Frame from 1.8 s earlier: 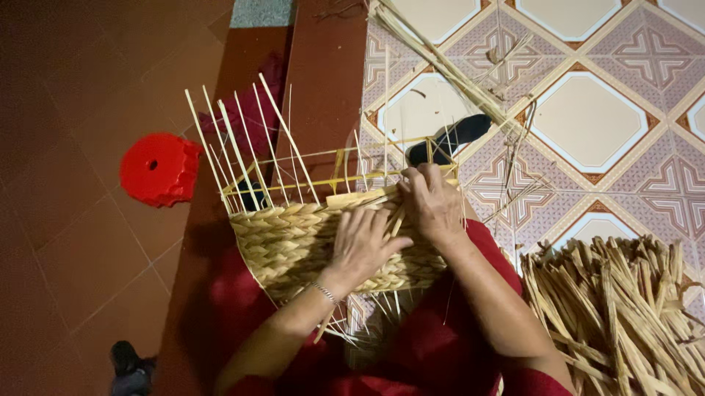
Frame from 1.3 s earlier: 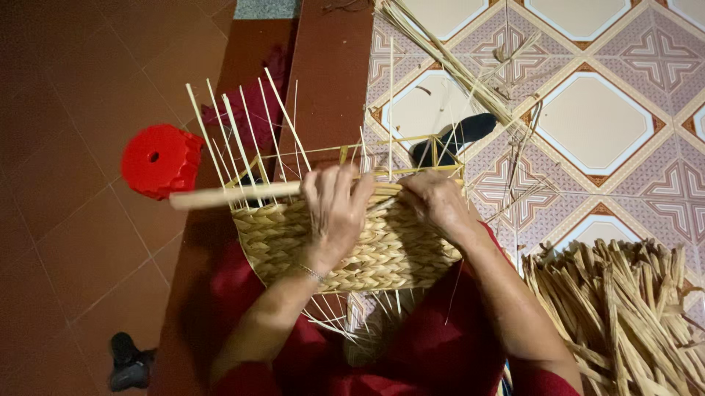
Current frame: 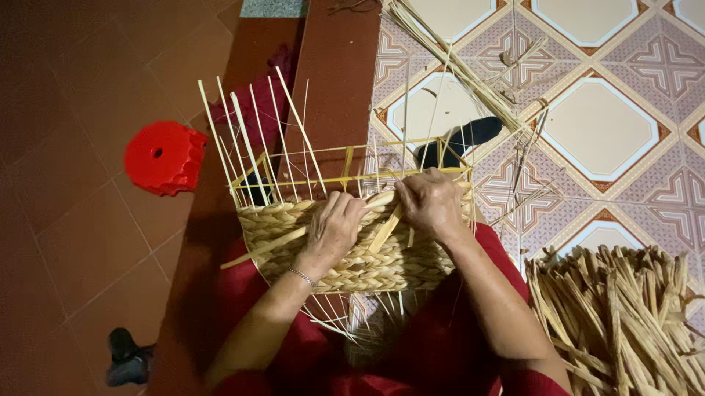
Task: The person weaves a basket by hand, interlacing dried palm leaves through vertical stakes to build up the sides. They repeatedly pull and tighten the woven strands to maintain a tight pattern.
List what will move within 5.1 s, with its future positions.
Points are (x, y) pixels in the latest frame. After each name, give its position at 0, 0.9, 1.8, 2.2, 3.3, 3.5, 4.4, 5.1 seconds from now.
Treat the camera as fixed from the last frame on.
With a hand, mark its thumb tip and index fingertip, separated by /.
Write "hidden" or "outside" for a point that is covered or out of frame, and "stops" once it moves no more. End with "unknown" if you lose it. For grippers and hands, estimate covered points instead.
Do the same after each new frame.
pale dried leaf strand: (295, 234) (295, 229) (386, 233) (368, 275) (364, 268) stops
short dried leaf strand: (386, 230) (371, 204) (368, 187) (369, 196) (376, 191) stops
left hand: (367, 208)/(360, 203) (378, 203)/(377, 196) (381, 221)/(386, 221) (367, 199)/(359, 194) (361, 190)/(357, 193) (360, 190)/(357, 192) (366, 193)/(359, 196) (367, 192)/(360, 195)
right hand: (401, 182)/(408, 190) (397, 203)/(387, 188) (391, 189)/(393, 188) (394, 204)/(390, 196) (462, 181)/(457, 177) (462, 185)/(468, 174) (411, 183)/(420, 172) (409, 175)/(423, 168)

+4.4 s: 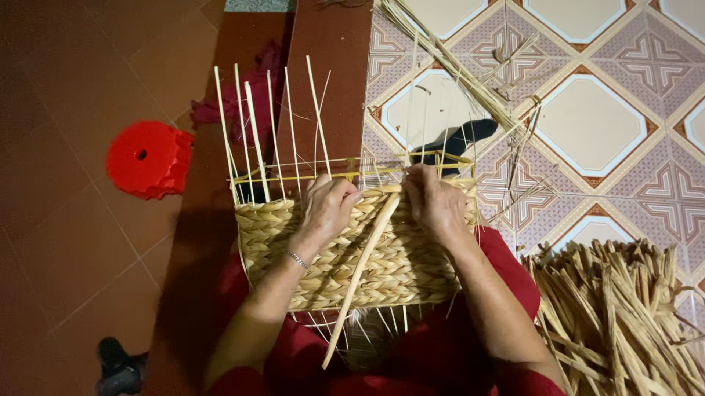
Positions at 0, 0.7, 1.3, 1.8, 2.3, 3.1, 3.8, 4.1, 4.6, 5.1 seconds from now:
partly woven basket on a wire frame: (355, 242) (358, 241) (359, 243) (346, 228) (340, 225) (376, 235) stops
pale dried leaf strand: (357, 275) (357, 275) (357, 275) (357, 275) (357, 275) (357, 275) (364, 261) (366, 260) (387, 267) (345, 148)
short dried leaf strand: (374, 190) (374, 188) (374, 192) (358, 182) (350, 182) (387, 177) (386, 174) (382, 172) (376, 169) hidden
long tapered golden leaf strand: hidden hidden hidden hidden hidden (352, 245) (279, 225) (301, 210) (313, 204) (261, 231)
left hand: (360, 191)/(354, 195) (362, 190)/(354, 193) (362, 193)/(354, 198) (338, 186)/(335, 187) (330, 189)/(325, 184) (261, 208)/(273, 202) (376, 179)/(375, 182) (396, 174)/(397, 173) (388, 220)/(391, 186) (373, 169)/(371, 142)
right hand: (407, 181)/(416, 170) (404, 173)/(418, 166) (390, 169)/(398, 173) (517, 223)/(516, 222) (599, 292)/(605, 296) (422, 208)/(423, 210) (406, 184)/(410, 183) (410, 184)/(414, 180) (398, 163)/(398, 149) (394, 177)/(388, 171)

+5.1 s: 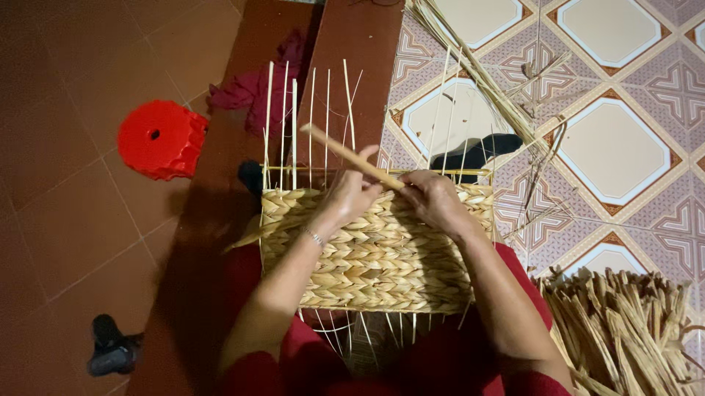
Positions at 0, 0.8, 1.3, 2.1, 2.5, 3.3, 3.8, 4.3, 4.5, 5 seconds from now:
pale dried leaf strand: (355, 158) (316, 190) (356, 190) (311, 190) hidden hidden hidden hidden hidden hidden
long tapered golden leaf strand: (259, 233) (365, 224) (352, 230) (322, 160) (325, 154) (321, 124) (318, 138) (310, 126) (307, 126) (428, 272)
left hand: (380, 181)/(381, 154) (374, 200)/(376, 192) (351, 206)/(350, 195) (366, 197)/(369, 193) (369, 188)/(370, 193) (366, 198)/(375, 192) (369, 201)/(375, 195) (375, 205)/(376, 191) (375, 205)/(367, 179) (376, 199)/(378, 188)
right hand: (400, 192)/(395, 185) (397, 189)/(391, 191) (396, 178)/(405, 169) (395, 184)/(389, 183) (393, 183)/(393, 183) (384, 197)/(385, 181) (374, 192)/(383, 194) (381, 177)/(382, 175) (374, 152)/(375, 140) (408, 175)/(402, 171)

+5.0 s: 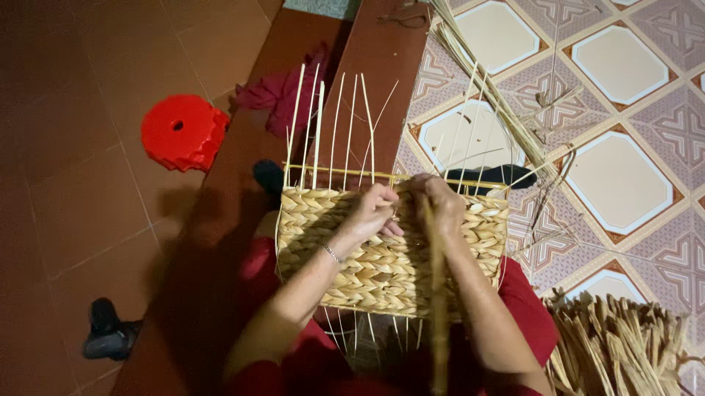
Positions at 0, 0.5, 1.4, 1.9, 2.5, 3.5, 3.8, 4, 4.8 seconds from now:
pale dried leaf strand: hidden hidden (324, 194) hidden hidden hidden (373, 208) (347, 224) (347, 224)
long tapered golden leaf strand: (438, 286) (395, 266) (400, 270) (398, 259) (417, 274) (497, 243) (495, 240) (484, 220) (341, 189)
left hand: (391, 210)/(393, 200) (385, 205)/(384, 192) (379, 197)/(382, 191) (385, 186)/(378, 197) (378, 185)/(376, 176) (376, 198)/(371, 208) (352, 197)/(343, 212) (329, 204)/(327, 215) (309, 188)/(302, 195)
right hand: (425, 189)/(419, 185) (405, 195)/(410, 183) (401, 190)/(407, 184) (411, 193)/(410, 186) (419, 193)/(415, 183) (414, 192)/(415, 179) (435, 207)/(437, 192) (457, 205)/(458, 194) (499, 217)/(496, 216)

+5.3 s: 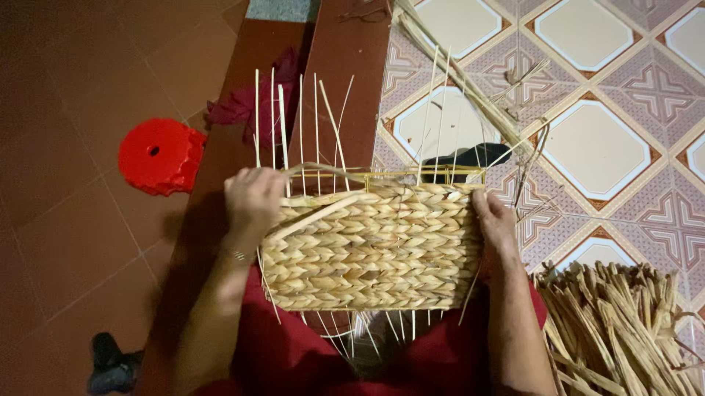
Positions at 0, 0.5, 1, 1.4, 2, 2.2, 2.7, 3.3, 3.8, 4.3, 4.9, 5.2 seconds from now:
pale dried leaf strand: (314, 217) (314, 217) (314, 217) (314, 217) (314, 217) (314, 217) hidden hidden hidden (343, 231) (320, 258) (318, 258)
long tapered golden leaf strand: (308, 167) (277, 195) (263, 222) (251, 214) (267, 229) (267, 229) (267, 229) (267, 229) (267, 229) (244, 245) (303, 225) (309, 224)
left hand: (278, 178)/(269, 170) (242, 185)/(252, 184) (250, 215)/(253, 208) (235, 211)/(239, 204) (232, 263)/(227, 258) (269, 253)/(270, 248) (385, 187)/(377, 155) (391, 173)/(387, 181) (381, 185)/(372, 159) (323, 231)/(324, 230) (317, 231)/(311, 228) (335, 250)/(322, 228)
right hand: (478, 194)/(474, 196) (491, 195)/(478, 208) (490, 197)/(480, 200) (444, 208)/(454, 195) (435, 170)/(429, 171) (405, 162)/(400, 164) (465, 185)/(459, 186) (404, 205)/(403, 194) (410, 203)/(413, 195) (373, 204)/(376, 197) stops

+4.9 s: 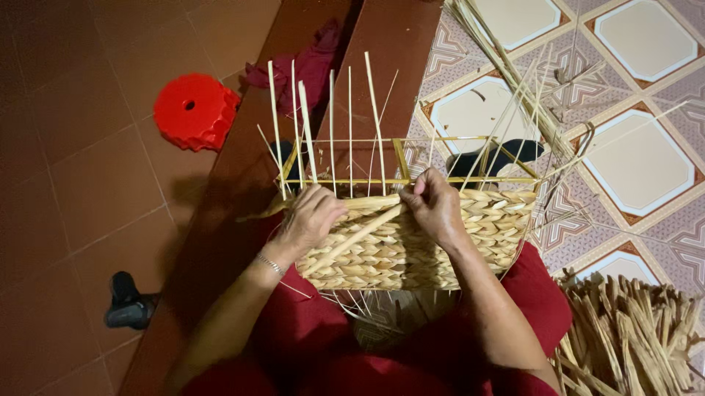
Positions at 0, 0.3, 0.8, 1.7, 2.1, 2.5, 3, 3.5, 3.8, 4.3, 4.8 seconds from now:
partly woven basket on a wire frame: (408, 234) (411, 235) (411, 238) (415, 237) (416, 235) (412, 237) (414, 236) (416, 234) (421, 236) stops
pale dried leaf strand: (352, 239) (355, 239) (374, 187) (339, 199) (334, 208) (331, 217) (326, 228) (344, 230) (344, 225) (348, 188) (345, 203)
long tapered golden leaf strand: (342, 205) (354, 203) (291, 221) (339, 229) (206, 204) (293, 186) (307, 177) (327, 214) (329, 207) (269, 239) (347, 224)
left hand: (348, 213)/(343, 209) (367, 233)/(359, 210) (381, 193)/(383, 184) (347, 236)/(336, 222) (307, 196)/(301, 197) (389, 179)/(386, 165) (340, 218)/(356, 220) (319, 218)/(325, 206) (337, 233)/(326, 211) (365, 185)/(363, 165) (348, 211)/(342, 202)
right hand: (408, 190)/(416, 192) (411, 193)/(414, 190) (403, 198)/(399, 190) (390, 191)/(399, 182) (386, 197)/(378, 190) (394, 197)/(393, 192) (382, 188)/(381, 189) (383, 184)/(386, 188) (375, 189)/(378, 183) (378, 194)/(380, 195) (380, 199)/(368, 193)

